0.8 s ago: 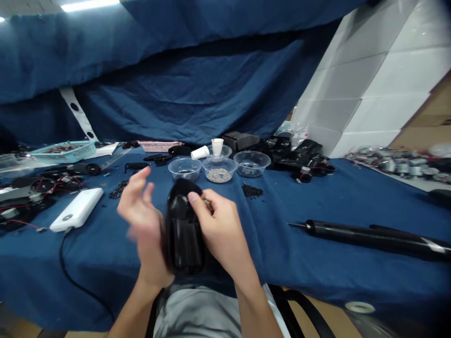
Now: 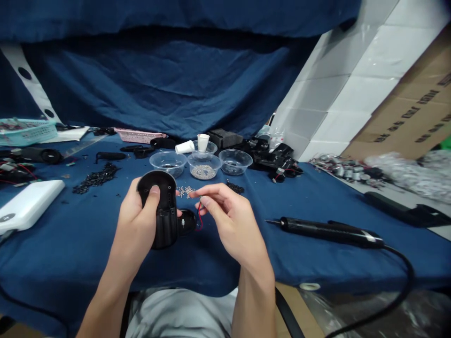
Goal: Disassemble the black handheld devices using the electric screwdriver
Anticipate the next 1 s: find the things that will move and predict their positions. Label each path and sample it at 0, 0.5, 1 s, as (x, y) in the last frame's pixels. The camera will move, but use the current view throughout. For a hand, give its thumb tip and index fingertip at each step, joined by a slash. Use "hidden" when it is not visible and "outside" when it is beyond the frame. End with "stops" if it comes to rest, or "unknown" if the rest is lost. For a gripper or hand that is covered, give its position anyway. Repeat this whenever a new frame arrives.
black device with round head and wired circuit board: (185, 222) (169, 254) (166, 257)
black plastic housing shell: (161, 209) (170, 209) (172, 209)
left hand: (164, 180)/(161, 180) (167, 185)/(170, 189) (162, 186)/(168, 189)
right hand: (200, 197)/(195, 196) (181, 206)/(172, 207) (179, 203)/(169, 206)

